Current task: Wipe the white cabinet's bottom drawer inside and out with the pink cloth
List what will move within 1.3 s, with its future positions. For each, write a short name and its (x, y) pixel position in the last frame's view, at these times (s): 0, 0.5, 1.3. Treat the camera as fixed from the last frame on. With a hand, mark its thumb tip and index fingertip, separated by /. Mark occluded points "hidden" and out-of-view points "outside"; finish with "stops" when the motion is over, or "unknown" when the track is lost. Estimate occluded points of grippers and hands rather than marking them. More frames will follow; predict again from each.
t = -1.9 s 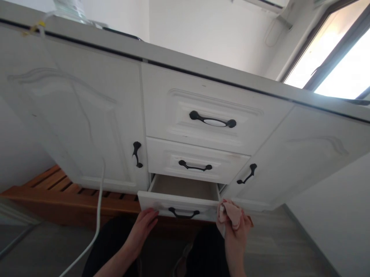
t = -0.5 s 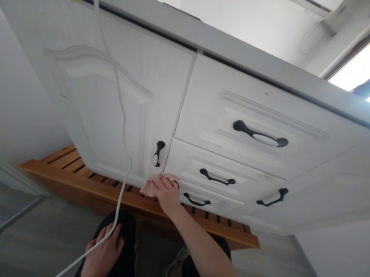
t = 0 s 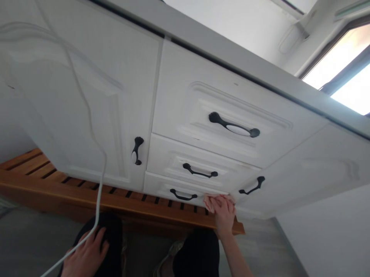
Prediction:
pink cloth: (214, 202) (168, 183) (161, 193)
left hand: (101, 241)/(103, 230) (102, 242)/(104, 229) (95, 247)/(96, 234)
right hand: (217, 204)/(211, 199) (169, 187)/(165, 178) (163, 195)/(163, 190)

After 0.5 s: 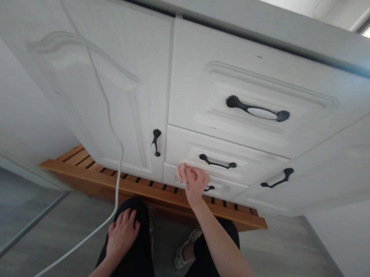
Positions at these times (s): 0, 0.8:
pink cloth: (186, 173) (180, 183)
right hand: (187, 177)/(183, 169) (182, 184)/(181, 180)

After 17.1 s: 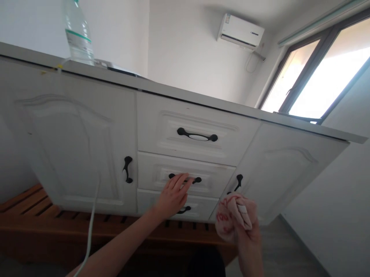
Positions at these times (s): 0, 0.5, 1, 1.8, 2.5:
pink cloth: (232, 215) (220, 170) (170, 164) (171, 170) (196, 206)
right hand: (234, 215)/(240, 204) (223, 172)/(225, 166) (168, 171)/(170, 160) (168, 174)/(162, 169) (204, 204)/(194, 194)

